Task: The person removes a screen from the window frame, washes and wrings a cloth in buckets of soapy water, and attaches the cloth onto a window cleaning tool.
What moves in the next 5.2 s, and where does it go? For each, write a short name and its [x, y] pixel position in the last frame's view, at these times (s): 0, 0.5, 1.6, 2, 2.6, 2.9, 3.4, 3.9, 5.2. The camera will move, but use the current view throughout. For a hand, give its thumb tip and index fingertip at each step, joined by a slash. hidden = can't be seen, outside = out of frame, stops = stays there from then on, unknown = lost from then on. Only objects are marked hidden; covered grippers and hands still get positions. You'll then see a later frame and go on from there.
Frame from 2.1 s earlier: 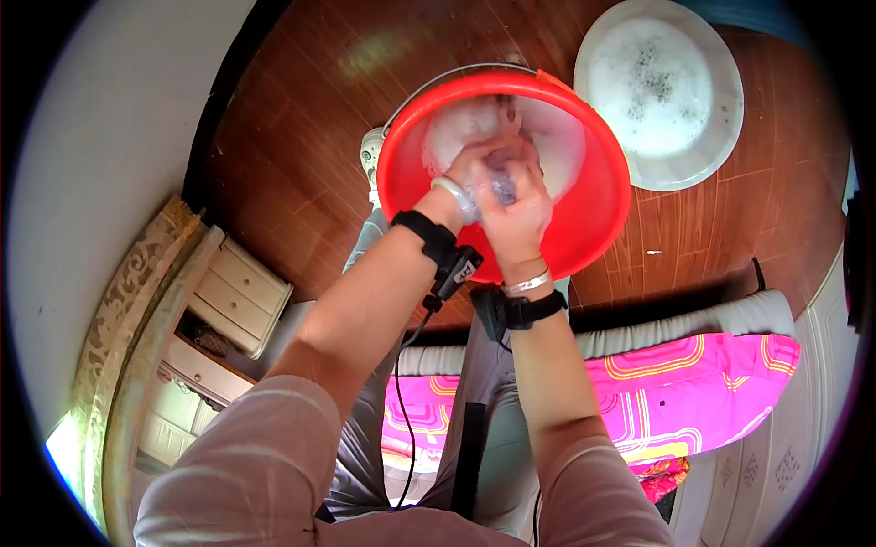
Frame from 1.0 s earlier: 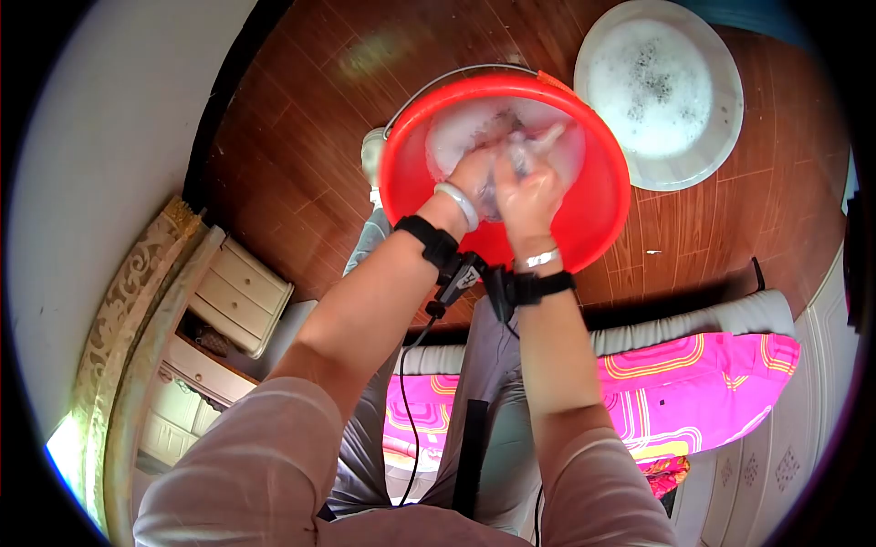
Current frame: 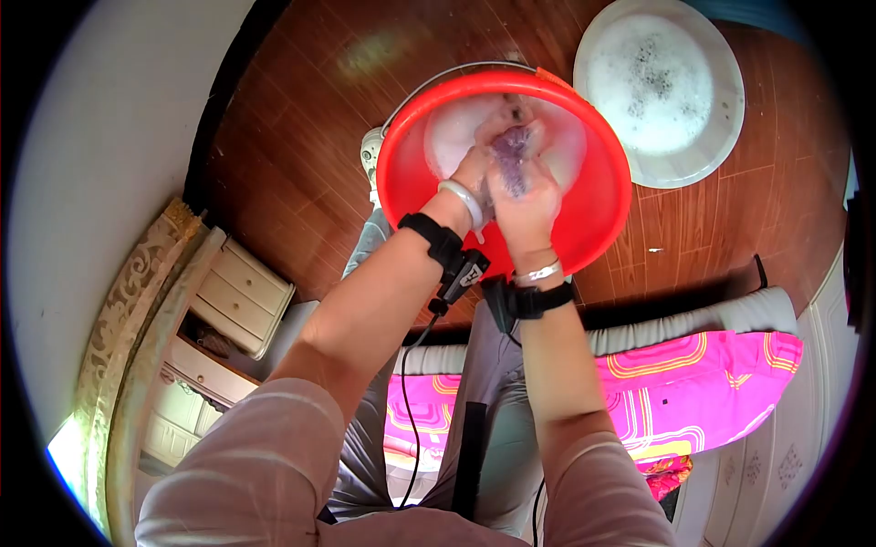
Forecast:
purple cloth: [511, 156] [500, 150] [512, 147] [519, 235] [502, 229] [505, 240] [501, 200] [507, 235] [511, 229]
left hand: [510, 130]/[525, 140] [484, 144]/[483, 120] [503, 163]/[500, 137] [510, 353]/[531, 329] [460, 184]/[473, 152] [498, 161]/[536, 160] [537, 160]/[502, 151] [469, 155]/[512, 138] [508, 204]/[490, 193]
right hand: [489, 162]/[504, 158] [514, 153]/[513, 149] [537, 158]/[540, 142] [543, 226]/[503, 210] [559, 221]/[520, 189] [555, 236]/[504, 211] [477, 238]/[499, 214] [540, 220]/[478, 224] [556, 209]/[537, 197]

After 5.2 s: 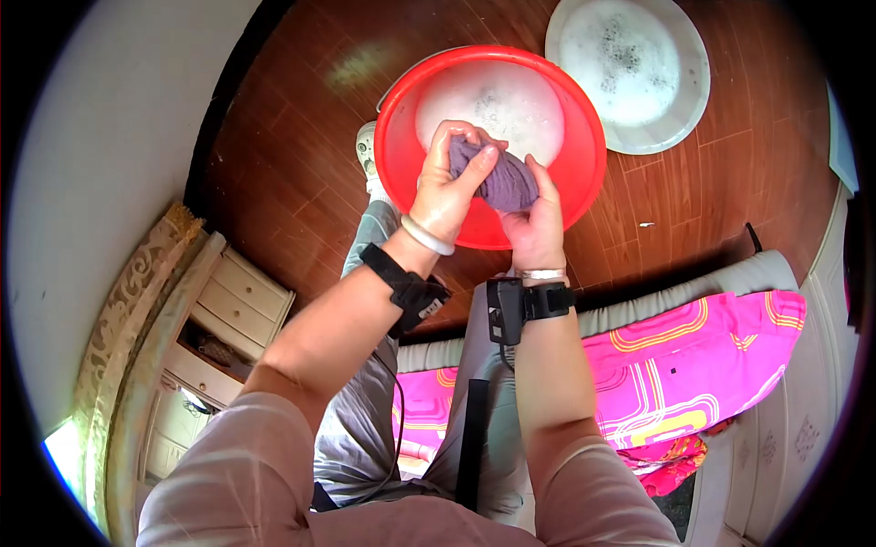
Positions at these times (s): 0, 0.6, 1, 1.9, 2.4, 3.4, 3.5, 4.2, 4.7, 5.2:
purple cloth: [498, 176] [479, 243] [461, 248] [456, 201] [660, 115] [593, 30] [594, 41] [587, 44] [602, 39] [600, 58]
left hand: [491, 145]/[475, 139] [536, 214]/[525, 233] [512, 240]/[498, 226] [396, 224]/[412, 172] [594, 107]/[567, 85] [570, 50]/[557, 48] [561, 53]/[554, 59] [555, 30]/[572, 29] [580, 37]/[583, 43] [578, 42]/[569, 42]
right hand: [538, 160]/[520, 154] [440, 338]/[440, 333] [416, 309]/[415, 299] [549, 151]/[549, 178] [696, 52]/[685, 78] [622, 25]/[611, 17] [628, 18]/[618, 16] [606, 60]/[589, 26] [593, 24]/[596, 14] [599, 43]/[584, 29]

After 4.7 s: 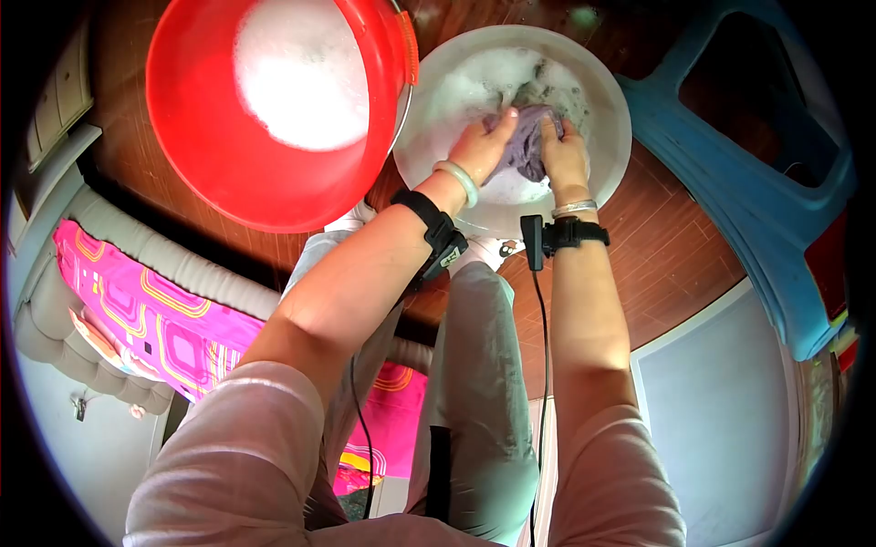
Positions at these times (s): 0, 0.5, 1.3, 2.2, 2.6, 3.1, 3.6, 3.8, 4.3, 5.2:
purple cloth: [528, 139] [506, 145] [512, 116] [518, 147] [508, 126] [508, 171] [511, 119] [504, 115] [524, 201] [518, 297]
left hand: [511, 119]/[507, 122] [504, 117]/[498, 105] [491, 114]/[477, 93] [510, 111]/[536, 136] [480, 150]/[489, 111] [517, 109]/[528, 138] [498, 136]/[467, 100] [473, 131]/[468, 94] [495, 309]/[536, 281] [587, 276]/[587, 237]
right hand: [539, 122]/[554, 116] [521, 133]/[527, 110] [523, 122]/[558, 99] [507, 134]/[533, 127] [514, 152]/[536, 120] [486, 184]/[508, 172] [538, 138]/[545, 110] [527, 171]/[510, 138] [565, 168]/[522, 158] [539, 335]/[500, 282]

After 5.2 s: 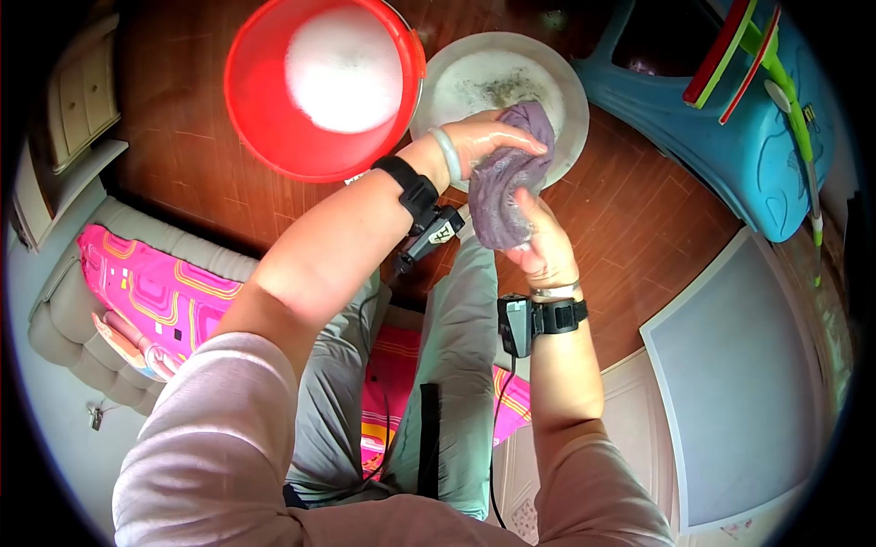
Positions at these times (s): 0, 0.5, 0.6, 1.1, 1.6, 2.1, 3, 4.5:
purple cloth: [506, 175] [517, 134] [512, 132] [503, 185] [498, 178] [501, 156] [503, 250] hidden
left hand: [544, 147]/[545, 137] [520, 144]/[506, 112] [514, 146]/[492, 106] [482, 102]/[533, 113] [525, 142]/[514, 134] [526, 119]/[505, 104] [549, 187]/[547, 213] [521, 222]/[501, 227]
right hand: [522, 187]/[495, 174] [469, 181]/[497, 171] [472, 175]/[492, 166] [545, 180]/[473, 179] [471, 182]/[475, 182] [480, 168]/[497, 153] [500, 306]/[498, 302] [421, 280]/[416, 271]

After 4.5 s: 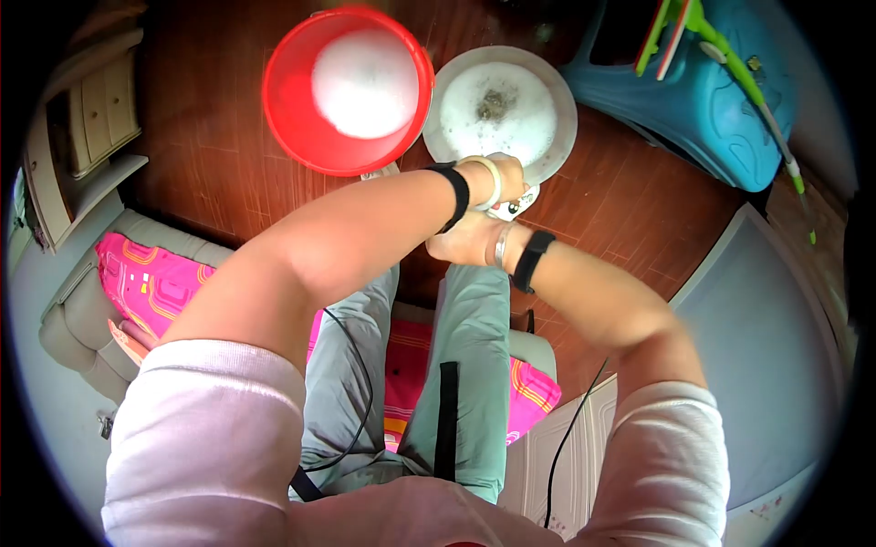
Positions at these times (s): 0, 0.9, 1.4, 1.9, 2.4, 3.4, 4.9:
green and red window squeegee: [712, 38] [712, 38] [712, 38] [712, 38] [712, 38] [712, 38] [696, 63]

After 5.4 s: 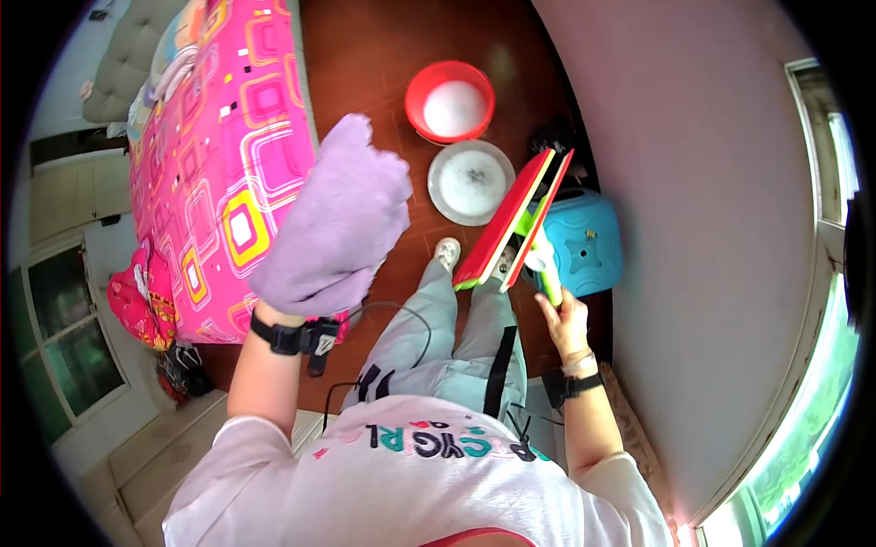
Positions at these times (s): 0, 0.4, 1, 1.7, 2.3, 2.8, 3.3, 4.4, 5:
purple cloth: [335, 219] [116, 421] [148, 461] [142, 483] [165, 354] [168, 341] [83, 409] [109, 336] [135, 181]
green and red window squeegee: [545, 263] [379, 303] [344, 370] [373, 374] [360, 335] [361, 324] [356, 324] [355, 293] [328, 261]
left hand: [341, 273]/[371, 200] [159, 467]/[94, 373] [182, 459]/[114, 479] [194, 495]/[119, 463] [148, 376]/[147, 313] [143, 332]/[130, 303] [128, 404]/[87, 409] [102, 330]/[98, 331] [217, 349]/[169, 317]
right hand: [537, 296]/[554, 300] [431, 351]/[443, 351] [369, 398]/[376, 407] [344, 377]/[355, 373] [354, 354]/[373, 367] [351, 352]/[377, 365] [331, 359]/[346, 357] [335, 358]/[352, 349] [315, 356]/[335, 358]

